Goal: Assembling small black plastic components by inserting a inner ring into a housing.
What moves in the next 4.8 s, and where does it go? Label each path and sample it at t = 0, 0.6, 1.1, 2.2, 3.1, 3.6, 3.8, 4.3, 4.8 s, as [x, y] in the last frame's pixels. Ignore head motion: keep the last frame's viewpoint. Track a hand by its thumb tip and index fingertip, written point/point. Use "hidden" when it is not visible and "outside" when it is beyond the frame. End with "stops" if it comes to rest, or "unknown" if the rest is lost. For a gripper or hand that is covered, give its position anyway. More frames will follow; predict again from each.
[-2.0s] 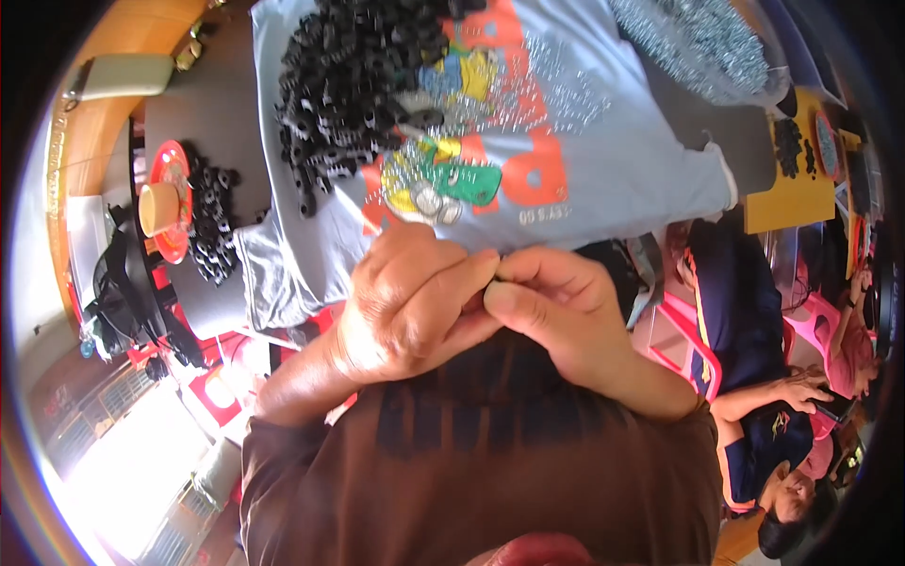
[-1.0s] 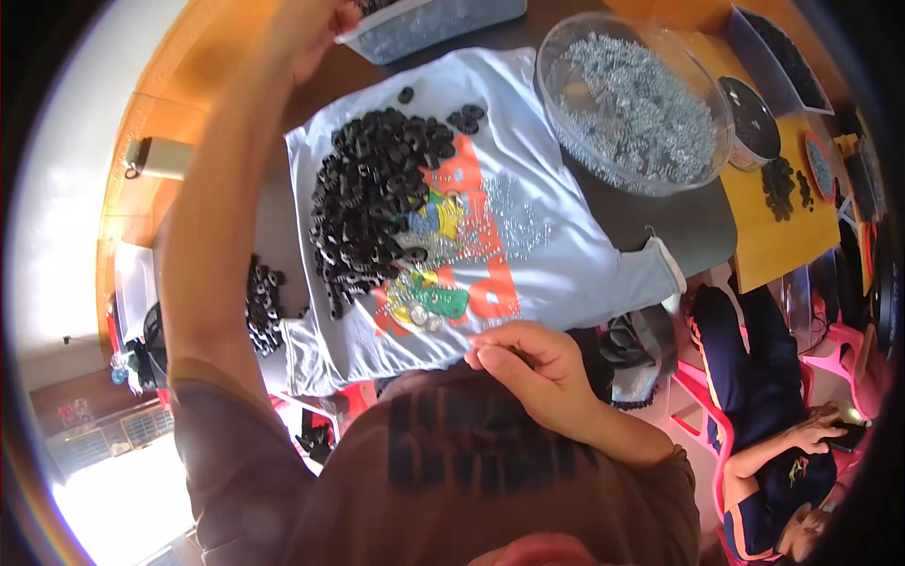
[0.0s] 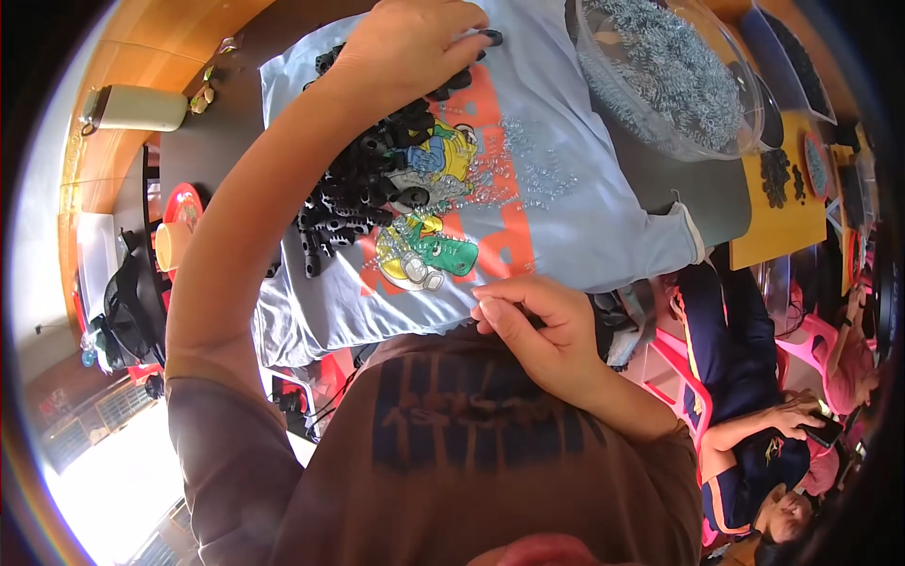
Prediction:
black plastic housing: hidden hidden [476, 316] [530, 304] [525, 278] [494, 302] [492, 306] [507, 265] [507, 266]
small metal spring: hidden hidden hidden hidden [505, 282] [480, 300] [487, 289] [502, 263] [501, 265]
left hand: [475, 40]/[473, 27] [454, 35]/[452, 19] [462, 322]/[462, 297] [498, 221]/[509, 202] [468, 292]/[477, 271] [451, 318]/[450, 300] [453, 313]/[449, 300] [376, 254]/[376, 250] [355, 214]/[355, 184]
right hand: [491, 306]/[479, 295] [508, 317]/[493, 303] [489, 332]/[478, 294] [518, 320]/[532, 294] [523, 296]/[524, 261] [498, 310]/[498, 288] [488, 319]/[489, 290] [494, 289]/[505, 254] [501, 284]/[502, 254]

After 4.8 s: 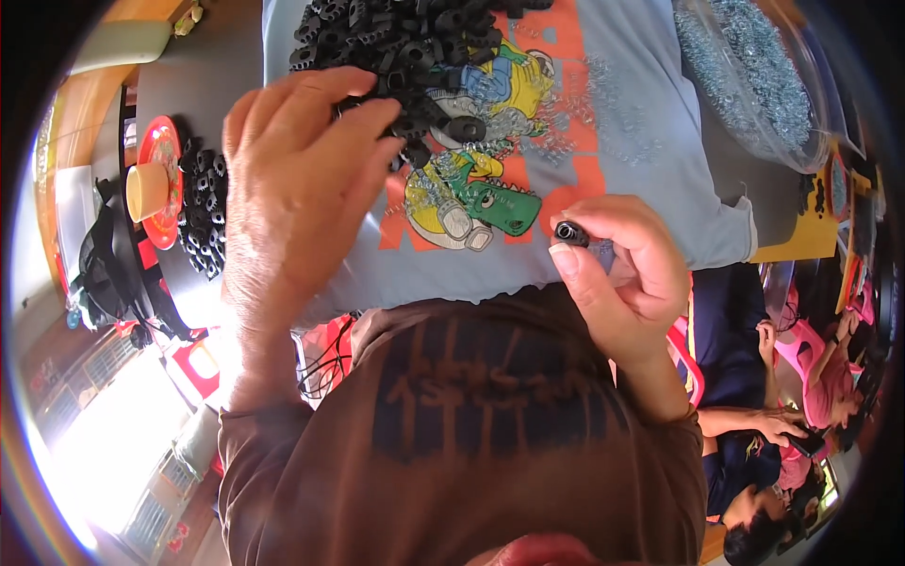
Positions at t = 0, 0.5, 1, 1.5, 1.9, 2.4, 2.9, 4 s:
black plastic housing: [571, 233] [569, 239] [563, 235] [560, 240] [556, 238] [546, 256] [539, 262] [534, 282]
small metal spring: [564, 231] [560, 236] [556, 232] [554, 237] [547, 235] [538, 254] hidden hidden
black plastic inner insert: hidden hidden hidden hidden hidden [524, 245] [527, 242] [532, 275]
left hand: [376, 145]/[381, 106] [397, 134]/[401, 101] [381, 127]/[379, 106] [414, 108]/[401, 100] [406, 101]/[390, 97] [489, 256]/[489, 231] [505, 256]/[527, 222] [523, 299]/[554, 225]
right hand: [559, 253]/[570, 219] [554, 256]/[569, 224] [552, 252]/[565, 222] [544, 257]/[560, 226] [544, 260]/[558, 225] [528, 282]/[543, 244] [523, 287]/[533, 258] [546, 302]/[538, 272]

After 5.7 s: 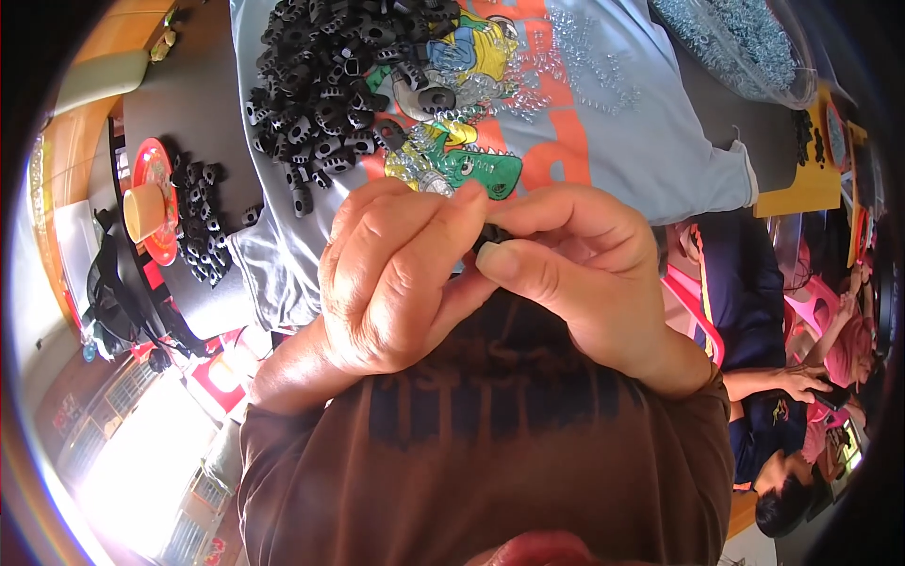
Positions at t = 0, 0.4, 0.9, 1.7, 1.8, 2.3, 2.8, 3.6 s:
black plastic housing: hidden hidden hidden hidden hidden hidden [503, 201] [562, 143]
left hand: [482, 239]/[473, 188] [496, 247]/[499, 201] unknown
right hand: [493, 257]/[490, 240] [499, 254]/[492, 238] [559, 186]/[568, 162] [548, 181]/[560, 160] [549, 175]/[559, 159] [548, 168]/[554, 153] [518, 218]/[526, 164] [560, 170]/[562, 128]

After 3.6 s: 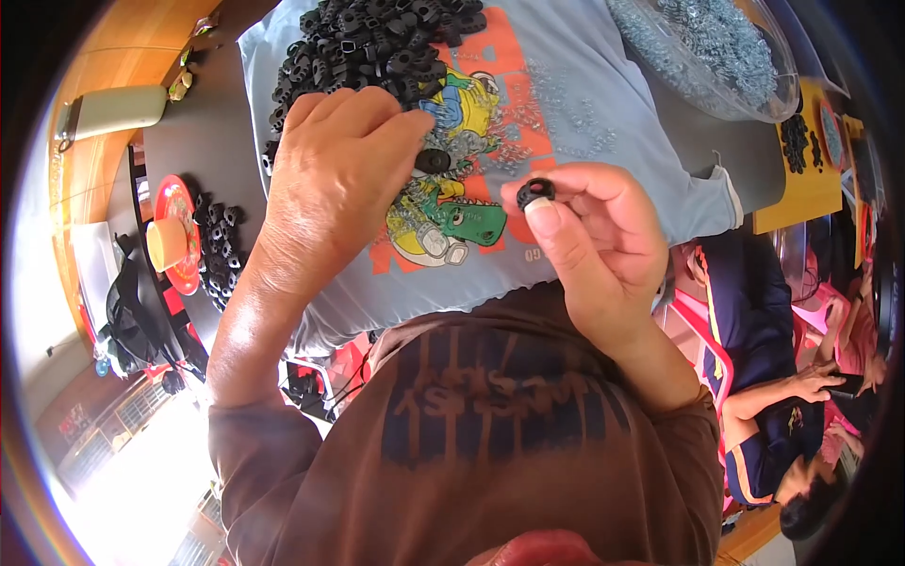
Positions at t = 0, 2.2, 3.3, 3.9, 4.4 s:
black plastic housing: [534, 194] [514, 203] [578, 177] [540, 190] [514, 209]
small metal spring: hidden hidden [573, 174] [533, 186] [505, 206]
black plastic inner insert: hidden hidden hidden [391, 110] [484, 203]
left hand: [408, 149]/[419, 125] [461, 208]/[494, 179] [411, 118]/[408, 100] [369, 128]/[375, 114] [447, 225]/[462, 209]
right hand: [533, 218]/[533, 179] [512, 217]/[514, 184] [558, 200]/[578, 161] [520, 213]/[540, 174] [498, 228]/[508, 189]

